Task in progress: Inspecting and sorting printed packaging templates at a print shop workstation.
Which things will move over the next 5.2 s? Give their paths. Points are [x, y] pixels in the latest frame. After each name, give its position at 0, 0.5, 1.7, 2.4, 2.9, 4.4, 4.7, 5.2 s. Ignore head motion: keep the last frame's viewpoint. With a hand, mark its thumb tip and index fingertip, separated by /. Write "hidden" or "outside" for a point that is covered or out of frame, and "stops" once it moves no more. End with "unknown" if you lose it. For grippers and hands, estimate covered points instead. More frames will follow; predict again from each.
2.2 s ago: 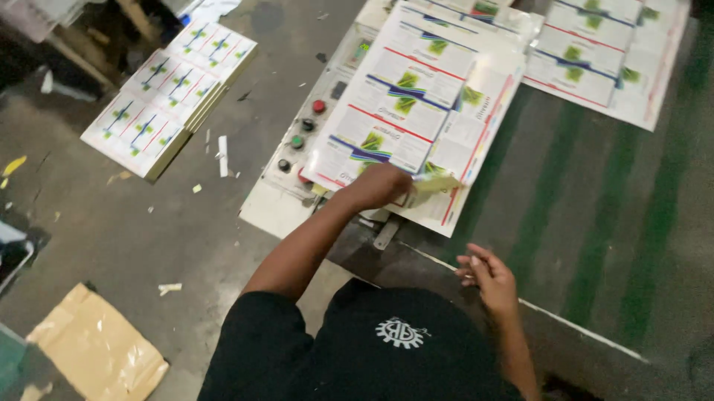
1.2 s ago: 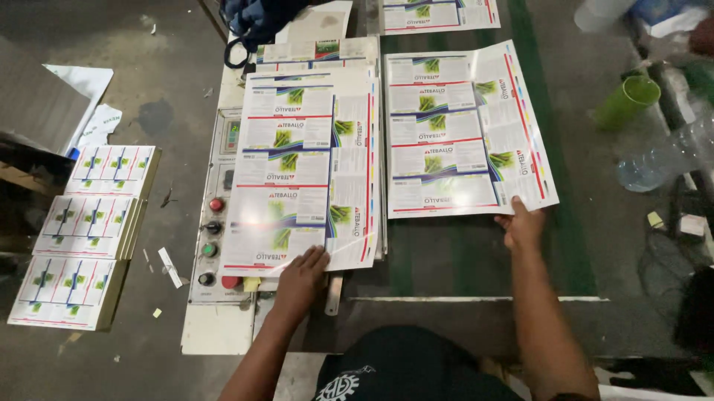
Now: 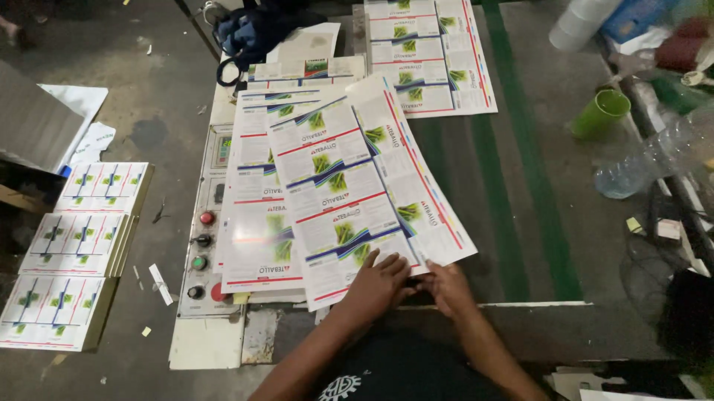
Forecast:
printed packaging sheet: [363, 189] [466, 179] [363, 128] [363, 128] [363, 128] [363, 128] hidden hidden
printed packaging sheet: [254, 200] [254, 200] [292, 215] [420, 211] [442, 202] [434, 63] [427, 38] [429, 18]
printed packaging sheet: hidden hidden [222, 230] [222, 230] [277, 193] [291, 163] [286, 154] [335, 141]
left hand: [408, 290]/[405, 266] [329, 286]/[322, 260] [364, 283]/[367, 267] [348, 309]/[335, 272] [321, 281]/[322, 271] [322, 280]/[325, 266] [321, 268]/[318, 257] [402, 244]/[400, 226]
right hand: [429, 261]/[423, 256] [518, 259]/[516, 253] [414, 275]/[409, 262] [494, 278]/[496, 268] [510, 277]/[512, 270] [481, 111]/[481, 106] [469, 101]/[472, 100] [411, 235]/[396, 230]

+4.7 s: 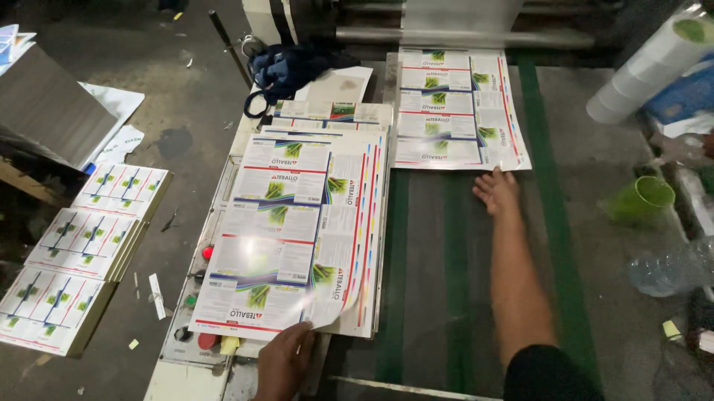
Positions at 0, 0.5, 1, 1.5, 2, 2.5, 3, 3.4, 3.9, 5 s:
printed packaging sheet: [288, 232] [338, 249] [475, 233] [472, 175] [481, 138] [481, 138] [481, 138] [481, 138] [481, 138] hidden
printed packaging sheet: hidden [238, 243] [238, 243] [310, 227] [310, 226] [388, 278] [474, 283] [490, 245] [476, 171] [470, 194]
printed packaging sheet: hidden hidden hidden hidden [315, 343] [315, 343] [315, 343] [327, 320] [305, 304] [483, 351]
left hand: [310, 339]/[309, 326] [402, 332]/[402, 311] [332, 348]/[321, 309] [308, 333]/[317, 318] [291, 302]/[291, 296] [407, 364]/[414, 346] [333, 344]/[324, 310] [314, 330]/[316, 326] [297, 322]/[300, 315] [329, 352]/[322, 316]
right hand: [494, 171]/[496, 169] [414, 314]/[398, 303] [524, 303]/[524, 294] [512, 227]/[510, 221] [491, 268]/[492, 258] [426, 335]/[419, 322] [532, 329]/[532, 319] [530, 302]/[531, 292] [508, 228]/[508, 222] [534, 355]/[538, 340]

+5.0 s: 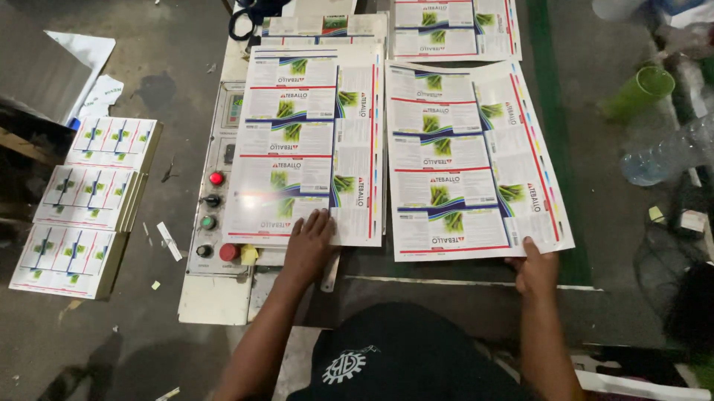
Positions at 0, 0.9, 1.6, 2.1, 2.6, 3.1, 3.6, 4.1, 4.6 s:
printed packaging sheet: [471, 162] [441, 71] [441, 71] [441, 71] [441, 71] [441, 71] [441, 71] hidden hidden
printed packaging sheet: [307, 147] [299, 152] [344, 194] [448, 167] [455, 136] [454, 83] [441, 38] stops
printed packaging sheet: hidden hidden [244, 163] [244, 163] [302, 133] [298, 132] [314, 130] [369, 176] [468, 165]
left hand: [339, 250]/[329, 220] [323, 239]/[324, 227] [408, 283]/[411, 266] [337, 241]/[330, 217] [319, 223]/[321, 222] [318, 229]/[322, 219] [347, 230]/[349, 216] [398, 261]/[396, 243] [333, 239]/[327, 218]
right hand: [525, 238]/[529, 226] [490, 191]/[490, 183] [435, 246]/[431, 236] [526, 238]/[526, 230] [533, 207]/[536, 201] [523, 150]/[526, 143] [464, 199]/[462, 189] [454, 235]/[450, 227] [533, 236]/[534, 228]

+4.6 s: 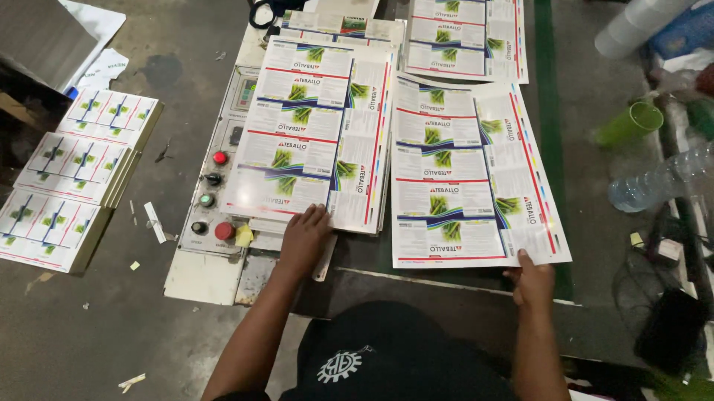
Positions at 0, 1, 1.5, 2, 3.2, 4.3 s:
printed packaging sheet: [471, 173] [461, 102] [459, 63] [459, 63] [459, 63] hidden
printed packaging sheet: [310, 134] [309, 140] [331, 150] [357, 184] [466, 112] [569, 65]
printed packaging sheet: hidden hidden [243, 157] [243, 157] [327, 124] [395, 204]
left hand: [329, 235]/[325, 214] [323, 230]/[321, 226] [354, 238]/[356, 228] [385, 274]/[386, 264] [312, 229]/[312, 220] [402, 284]/[406, 267]
right hand: [520, 251]/[521, 244] [493, 178]/[491, 175] [452, 239]/[434, 233] [427, 248]/[425, 242] [501, 186]/[503, 180] [421, 258]/[411, 254]

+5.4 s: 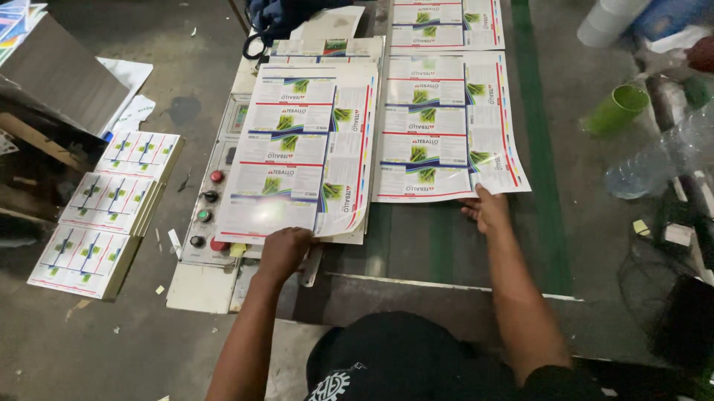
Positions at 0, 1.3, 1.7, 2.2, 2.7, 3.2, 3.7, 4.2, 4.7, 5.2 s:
printed packaging sheet: [446, 125] [437, 66] [437, 66] [437, 66] hidden hidden hidden hidden hidden hidden
printed packaging sheet: [299, 156] [454, 202] [449, 194] [446, 142] [439, 89] stops
printed packaging sheet: hidden [293, 161] [298, 163] [295, 170] [361, 201] [441, 215] [449, 210] [442, 161] [416, 79] [416, 79]
printed packaging sheet: hidden hidden hidden hidden [243, 181] [243, 181] [230, 177] [217, 186] [296, 204] [409, 208]
left hand: [309, 241]/[310, 239] [318, 251]/[311, 224] [312, 244]/[306, 245] [302, 247]/[306, 241] [397, 297]/[405, 275] [331, 252]/[317, 221] [305, 243]/[302, 243] [281, 231]/[284, 224] [387, 289]/[392, 268] [322, 251]/[316, 227]
right hand: [477, 188]/[475, 184] [514, 279]/[516, 268] [507, 276]/[511, 265] [489, 217]/[487, 211] [424, 281]/[418, 272] [513, 299]/[513, 290] [506, 303]/[506, 296] [488, 251]/[488, 247] [411, 282]/[407, 270] [512, 287]/[513, 279]

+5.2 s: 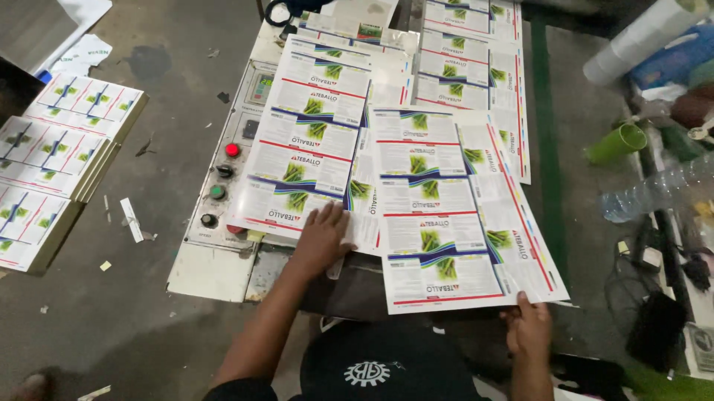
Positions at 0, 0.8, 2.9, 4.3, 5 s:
printed packaging sheet: [457, 209] [483, 214] hidden [523, 25] [523, 25]
printed packaging sheet: [310, 150] [349, 149] [433, 241] [619, 117] [619, 117]
printed packaging sheet: hidden hidden [328, 140] [359, 148] [428, 195]
left hand: [353, 242]/[349, 217] [342, 244]/[332, 241] [337, 210]/[343, 203] [368, 243]/[379, 228] [357, 256]/[352, 233]
right hand: [521, 293]/[520, 285] [521, 307]/[520, 301] [508, 272]/[502, 251] [475, 249]/[472, 240] [485, 275]/[483, 272]

